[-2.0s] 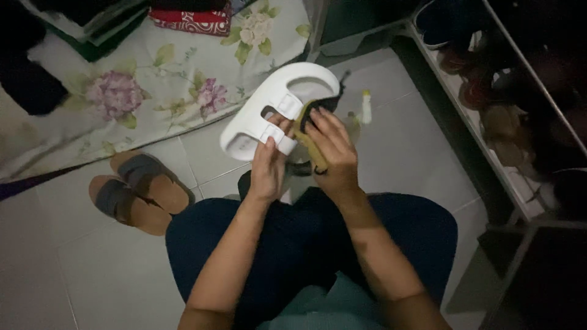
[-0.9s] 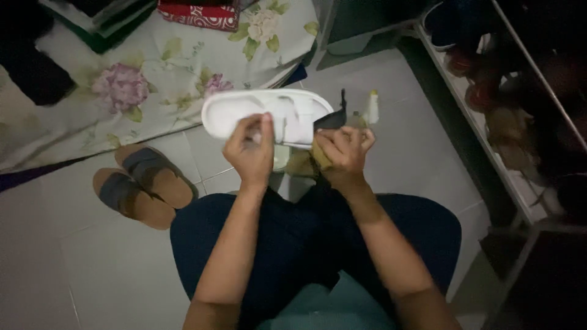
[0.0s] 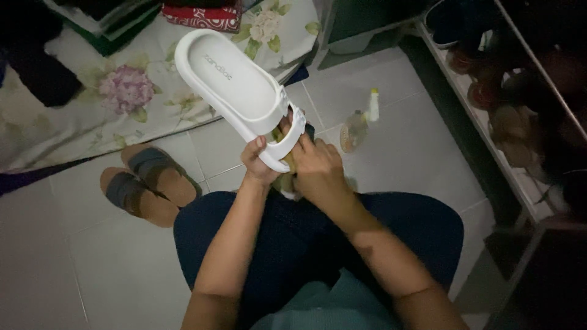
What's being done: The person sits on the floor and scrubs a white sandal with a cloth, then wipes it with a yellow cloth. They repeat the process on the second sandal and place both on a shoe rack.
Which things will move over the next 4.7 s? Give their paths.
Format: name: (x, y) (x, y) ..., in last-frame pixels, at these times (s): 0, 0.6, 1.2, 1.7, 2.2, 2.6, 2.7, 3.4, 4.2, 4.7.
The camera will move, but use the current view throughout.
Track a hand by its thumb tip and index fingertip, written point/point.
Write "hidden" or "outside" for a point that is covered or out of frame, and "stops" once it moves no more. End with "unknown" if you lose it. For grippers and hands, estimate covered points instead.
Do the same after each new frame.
white two-strap sandal: (240, 96) (226, 102) (237, 99) (241, 102) (240, 99) (251, 99) (248, 99) (247, 93) (245, 93) (255, 96)
yellow and black cloth: (288, 161) (288, 168) (302, 152) (329, 148) (310, 155) (312, 127) (310, 131) (283, 151) (294, 146) (308, 127)
left hand: (262, 142)/(283, 109) (228, 138)/(263, 92) (240, 136)/(273, 98) (228, 127)/(277, 100) (237, 127)/(280, 99) (248, 129)/(276, 109) (245, 127)/(272, 106) (230, 123)/(261, 105) (247, 119)/(261, 104) (260, 122)/(262, 104)
right hand: (296, 168)/(288, 134) (287, 191)/(273, 169) (296, 163)/(287, 137) (328, 152)/(324, 137) (307, 178)/(302, 145) (304, 146)/(309, 115) (297, 153)/(302, 121) (271, 169)/(267, 143) (285, 159)/(289, 139) (297, 143)/(300, 117)

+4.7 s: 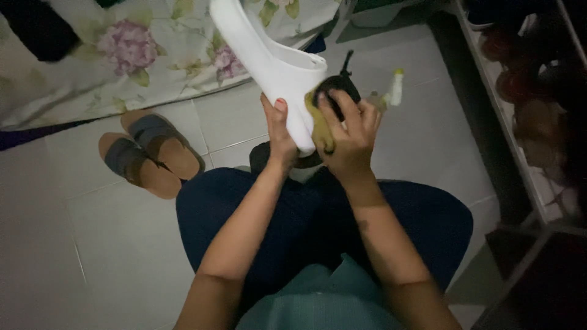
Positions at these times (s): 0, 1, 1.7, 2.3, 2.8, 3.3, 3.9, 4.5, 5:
white two-strap sandal: (273, 72) (255, 70) (269, 79) (281, 86) (308, 101) (316, 110) (333, 111) (333, 107) (339, 109)
yellow and black cloth: (328, 110) (318, 154) (317, 163) (345, 147) (354, 122) (359, 121) (379, 107) (364, 114) (377, 92)
left hand: (278, 100)/(279, 81) (252, 97)/(278, 80) (255, 102)/(291, 84) (291, 111)/(300, 96) (313, 134)/(313, 108) (314, 138)/(315, 109) (331, 147)/(324, 98) (328, 137)/(315, 103) (325, 141)/(323, 105)
right hand: (315, 126)/(322, 98) (313, 157)/(315, 141) (308, 169)/(311, 158) (338, 157)/(341, 140) (353, 132)/(351, 109) (353, 133)/(351, 116) (380, 108)/(384, 85) (350, 134)/(356, 105) (364, 110)/(379, 74)

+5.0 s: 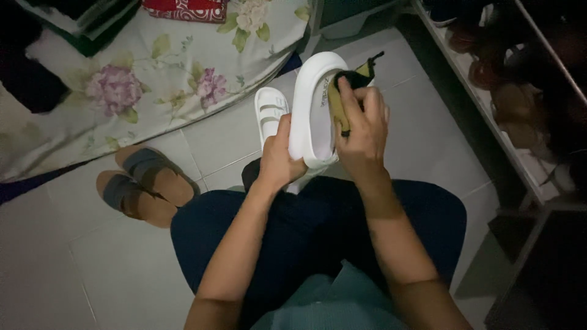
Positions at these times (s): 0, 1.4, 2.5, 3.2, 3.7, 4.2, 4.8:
white two-strap sandal: (314, 116) (326, 135) (321, 138) (318, 137) (295, 121) (297, 130) (255, 110)
yellow and black cloth: (343, 96) (370, 93) (364, 102) (362, 108) (340, 134) (334, 95) (308, 155)
left hand: (305, 148)/(298, 115) (304, 164)/(308, 123) (315, 167)/(311, 122) (318, 169)/(310, 121) (293, 154)/(287, 122) (299, 156)/(293, 117) (268, 124)/(253, 104)
right hand: (335, 115)/(341, 80) (359, 93)/(352, 73) (355, 99)/(356, 76) (353, 111)/(349, 87) (336, 139)/(333, 111) (326, 97)/(323, 71) (299, 156)/(308, 129)

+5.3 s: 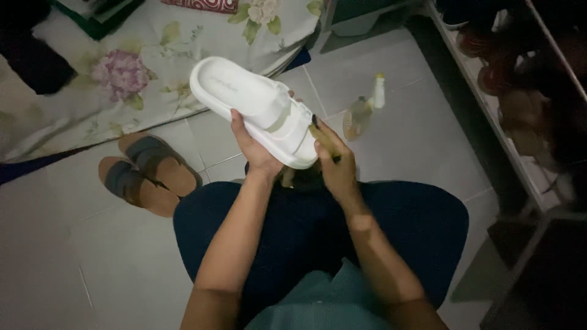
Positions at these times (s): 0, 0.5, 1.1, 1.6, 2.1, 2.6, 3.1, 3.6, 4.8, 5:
white two-strap sandal: (257, 112) (244, 108) (238, 110) (236, 110) (247, 105) (265, 100) (273, 98) (274, 109) (265, 113) (268, 112)
yellow and black cloth: (321, 142) (327, 150) (319, 163) (292, 156) (301, 145) (291, 134) (290, 130) (302, 173) (314, 140) (318, 125)
left hand: (231, 111)/(271, 86) (212, 114)/(255, 78) (211, 119)/(237, 86) (226, 116)/(242, 96) (263, 115)/(239, 107) (272, 125)/(252, 96) (276, 123)/(263, 95) (280, 119)/(257, 100) (271, 119)/(247, 103) (279, 122)/(251, 104)
right hand: (319, 144)/(318, 123) (320, 152)/(314, 141) (320, 153)/(308, 149) (288, 163)/(281, 144) (295, 153)/(292, 128) (284, 133)/(285, 103) (289, 129)/(277, 102) (317, 156)/(305, 128) (323, 154)/(307, 132) (322, 146)/(309, 115)

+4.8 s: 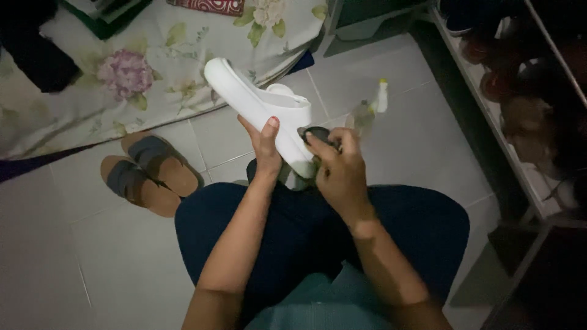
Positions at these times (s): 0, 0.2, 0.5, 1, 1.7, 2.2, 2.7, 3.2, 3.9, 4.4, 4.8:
white two-strap sandal: (266, 114) (269, 113) (260, 112) (261, 113) (245, 117) (249, 119) (274, 121) (302, 111) (304, 112) stops
yellow and black cloth: (315, 141) (319, 127) (305, 138) (291, 135) (322, 152) (322, 163) (325, 146) (314, 141) (312, 170) (303, 168) (306, 170)
left hand: (272, 120)/(247, 104) (280, 123)/(252, 105) (271, 122)/(240, 107) (269, 131)/(243, 111) (222, 124)/(249, 100) (226, 123)/(251, 99) (251, 107)/(284, 102) (261, 120)/(284, 94) (263, 133)/(291, 87) (279, 146)/(298, 91) (262, 134)/(290, 110)
right hand: (323, 155)/(308, 133) (323, 147)/(310, 116) (310, 158)/(296, 130) (301, 155)/(279, 124) (327, 161)/(313, 140) (339, 155)/(326, 134) (329, 143)/(313, 133) (311, 146)/(310, 131) (308, 156)/(305, 140) (310, 141)/(318, 131) (310, 149)/(307, 137)

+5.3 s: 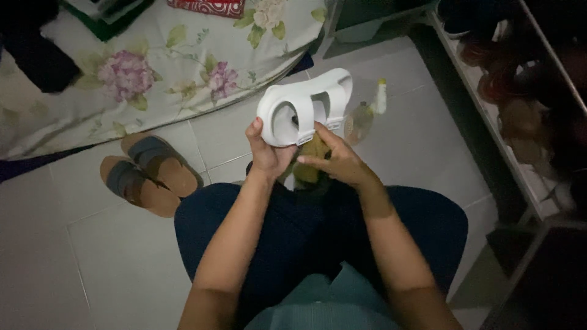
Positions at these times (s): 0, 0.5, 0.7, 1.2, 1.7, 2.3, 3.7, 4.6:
white two-strap sandal: (305, 107) (304, 108) (309, 104) (312, 111) (318, 132) (313, 132) (281, 89) (275, 92)
yellow and black cloth: (312, 160) (309, 165) (319, 162) (349, 150) (311, 179) (307, 157) (295, 170) (312, 130)
left hand: (254, 119)/(286, 99) (263, 127)/(288, 109) (270, 136)/(291, 106) (239, 131)/(277, 109) (238, 133)/(282, 119) (234, 130)/(275, 117) (251, 122)/(302, 106) (247, 107)/(284, 92)
right hand: (301, 157)/(305, 119) (306, 148)/(310, 123) (321, 152)/(323, 133) (360, 134)/(356, 120) (313, 178)/(305, 150) (312, 172)/(306, 152) (289, 160)/(291, 141) (298, 151)/(294, 131)

